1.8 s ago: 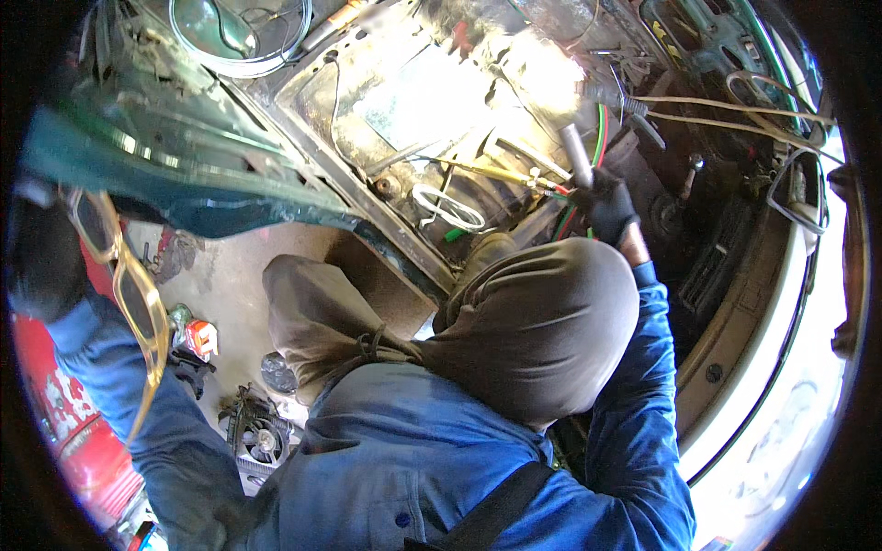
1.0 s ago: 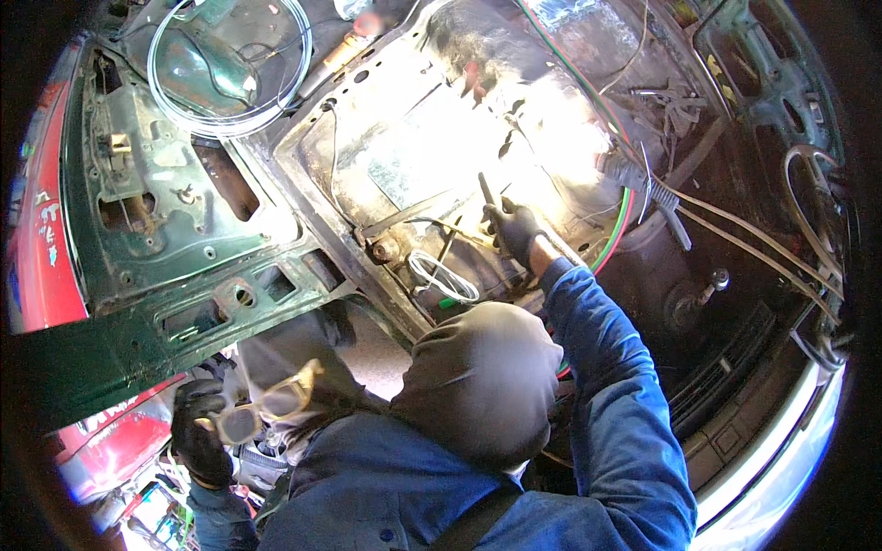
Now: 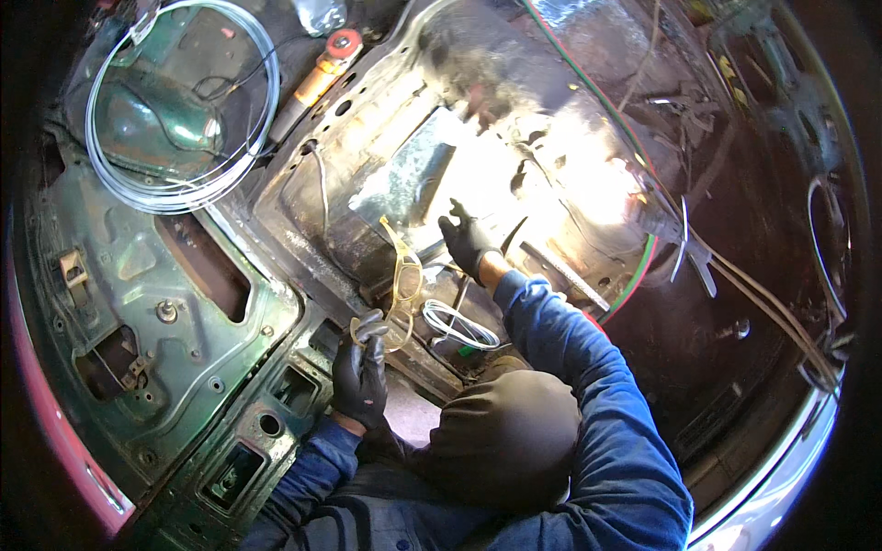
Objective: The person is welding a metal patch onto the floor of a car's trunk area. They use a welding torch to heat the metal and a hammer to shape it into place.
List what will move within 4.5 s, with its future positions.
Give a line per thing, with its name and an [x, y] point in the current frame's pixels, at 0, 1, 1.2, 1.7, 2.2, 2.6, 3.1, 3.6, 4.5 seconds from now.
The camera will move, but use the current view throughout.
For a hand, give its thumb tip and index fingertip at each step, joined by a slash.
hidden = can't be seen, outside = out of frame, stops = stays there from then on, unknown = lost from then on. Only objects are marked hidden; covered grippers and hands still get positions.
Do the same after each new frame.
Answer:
yellow-framed safety glasses: [402, 306] [587, 358] [614, 329] [667, 288] [674, 280] [643, 300] stops
brass welding torch with hoses: [476, 268] [476, 268] [476, 268] [476, 268] [476, 268] [476, 268] [516, 291] [557, 331] [558, 285]
left hand: [379, 340]/[384, 327] [552, 339]/[554, 315] [526, 319]/[526, 298] [466, 312]/[463, 301] [435, 300]/[427, 291] [414, 320]/[407, 312] [465, 359]/[459, 347] [461, 351]/[461, 344] [463, 362]/[453, 356]
right hand: [440, 220]/[450, 202] [610, 329]/[605, 322] [643, 330]/[640, 324] [673, 313]/[658, 306] [682, 316]/[664, 309] [590, 317]/[603, 298] [561, 318]/[563, 301] [577, 394]/[585, 368] [589, 384]/[602, 358]

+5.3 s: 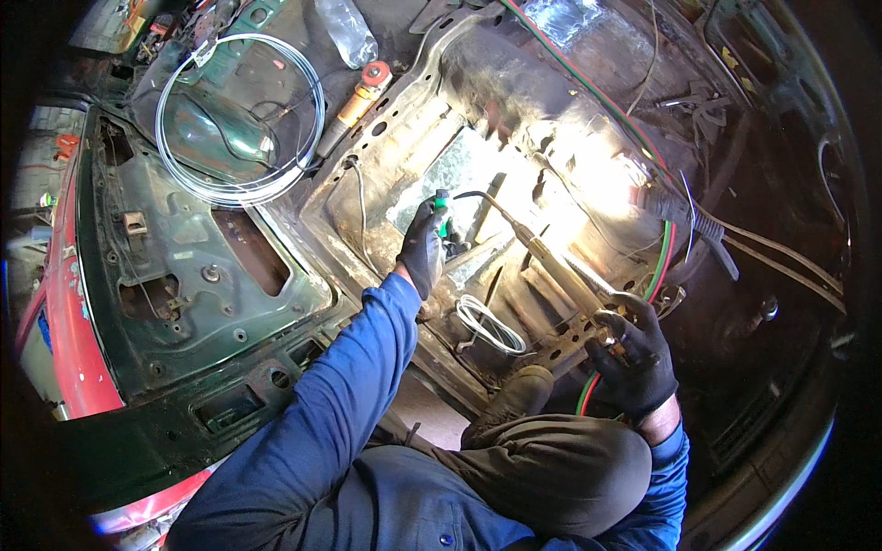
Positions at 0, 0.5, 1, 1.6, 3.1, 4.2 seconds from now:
brass welding torch with hoses: [562, 277] [548, 275] [552, 267] [537, 274] [549, 253] [571, 252]
green lighter: [441, 209] [485, 273] [444, 246] [428, 220] hidden [558, 264]
left hand: [441, 208]/[446, 203] [491, 234]/[492, 242] [433, 215]/[449, 219] [413, 191]/[433, 200] [554, 253]/[551, 258] [586, 270]/[577, 266]
right hand: [592, 349]/[600, 318] [571, 339]/[577, 304] [575, 346]/[581, 311] [567, 354]/[570, 316] [577, 326]/[578, 294] [602, 331]/[609, 298]

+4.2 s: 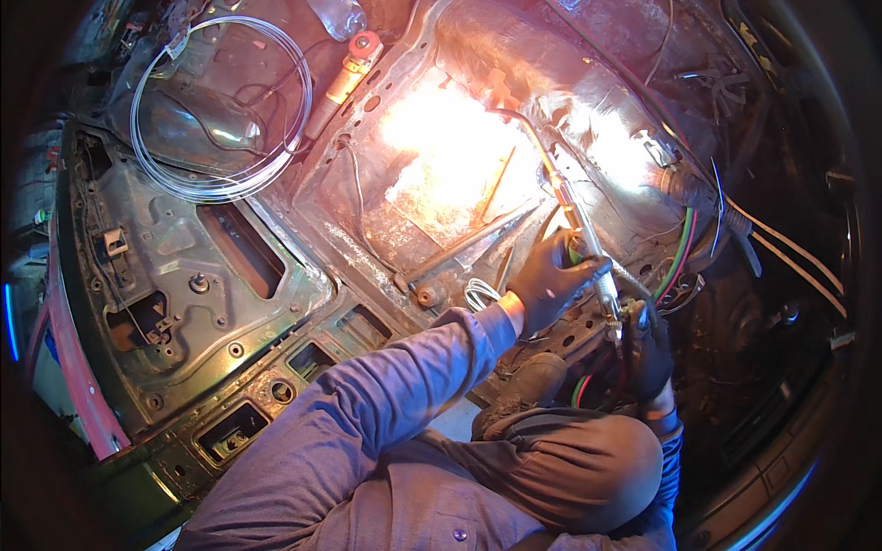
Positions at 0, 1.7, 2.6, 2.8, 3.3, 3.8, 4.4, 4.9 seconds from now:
brass welding torch with hoses: [587, 241] [612, 243] [622, 243] [624, 244] [630, 245] [655, 238] [734, 224] [747, 216]
green lighter: [573, 253] hidden [459, 249] [456, 251] [415, 224] [368, 192] [521, 58] hidden
metal-handled hammer: [458, 248] [458, 248] [476, 234] [473, 236] [463, 288] [402, 176] [534, 49] [526, 19]
left hand: [604, 263]/[593, 256] [614, 349]/[635, 310] [453, 253]/[452, 240] [447, 256]/[451, 241] [427, 283]/[439, 275] [364, 212]/[379, 181] [516, 57]/[506, 46] [507, 6]/[504, 6]
right hand: [618, 327]/[626, 290] [662, 311]/[636, 302] [664, 303]/[643, 291] [667, 306]/[645, 291] [667, 314]/[651, 300] [687, 312]/[665, 297] [752, 325]/[718, 299] [762, 324]/[730, 301]

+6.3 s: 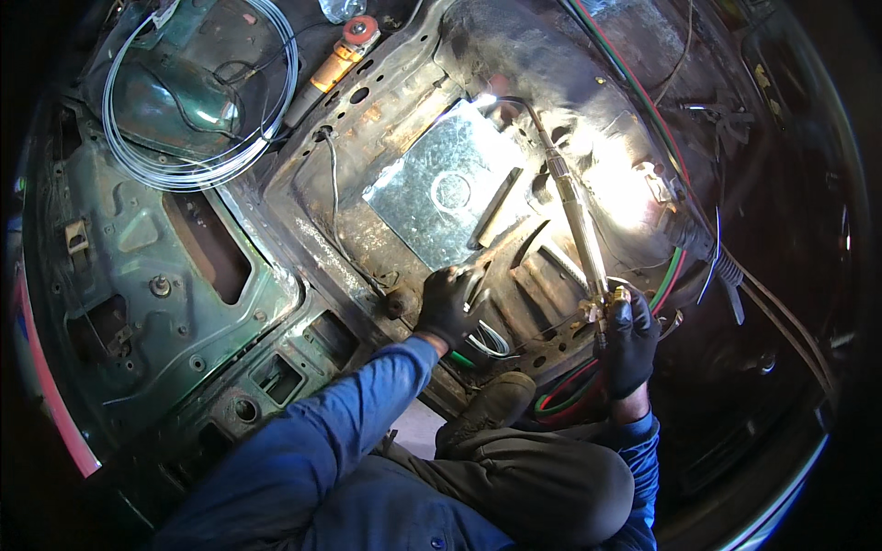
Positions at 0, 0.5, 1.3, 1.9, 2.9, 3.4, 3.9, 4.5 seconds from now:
brass welding torch with hoses: [580, 227] [557, 203] [551, 212] stops
left hand: [485, 293]/[477, 269] [446, 343]/[442, 306] [453, 339]/[443, 298] stops
right hand: [621, 300]/[607, 288] [586, 239]/[590, 233] [576, 253]/[583, 248] [573, 251]/[579, 246] [568, 245]/[576, 241] [568, 245]/[575, 241] [575, 257]/[583, 251] [574, 262]/[575, 249]

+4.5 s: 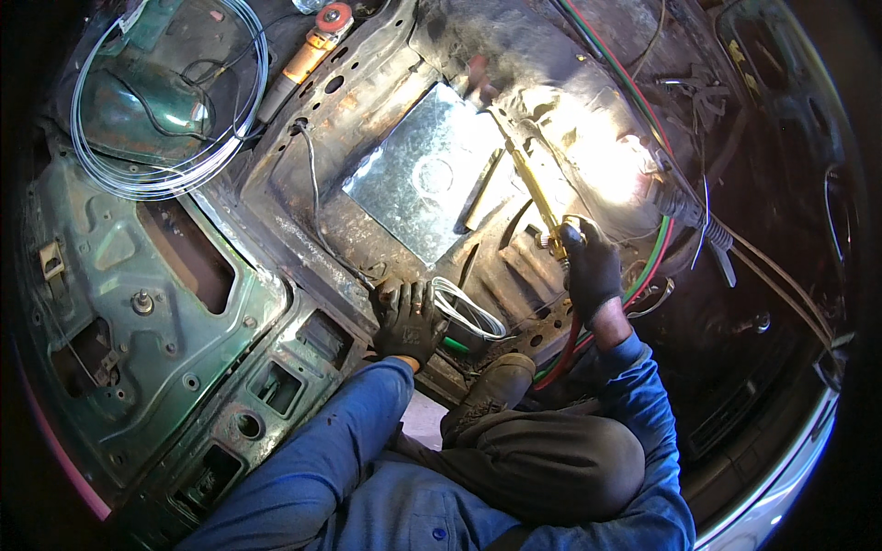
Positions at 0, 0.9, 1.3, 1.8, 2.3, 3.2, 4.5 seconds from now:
right hand: [566, 238]/[566, 226] [560, 223]/[567, 220] [563, 231]/[570, 231] [563, 224]/[569, 221] [561, 213]/[568, 210] [569, 227]/[575, 221] [558, 216]/[564, 214]

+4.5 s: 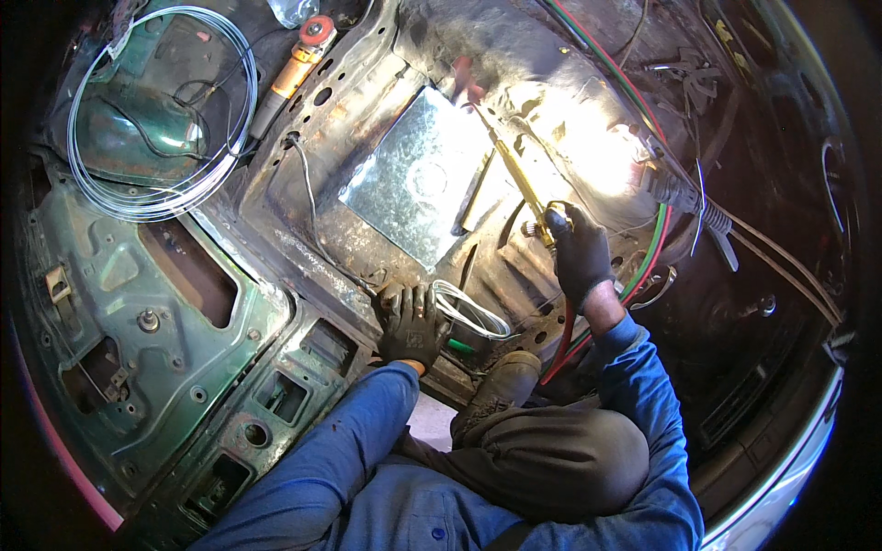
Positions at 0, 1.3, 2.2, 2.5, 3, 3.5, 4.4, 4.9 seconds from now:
brass welding torch with hoses: [521, 182] [519, 193] [520, 195] [516, 183] [513, 182] [524, 188] [495, 251] [468, 294]
right hand: [551, 212]/[558, 209] [546, 227]/[553, 222] [547, 230]/[554, 225] [546, 220]/[555, 213] [540, 217]/[548, 211] [552, 225]/[560, 220] [519, 296]/[521, 285] [507, 333]/[495, 316]

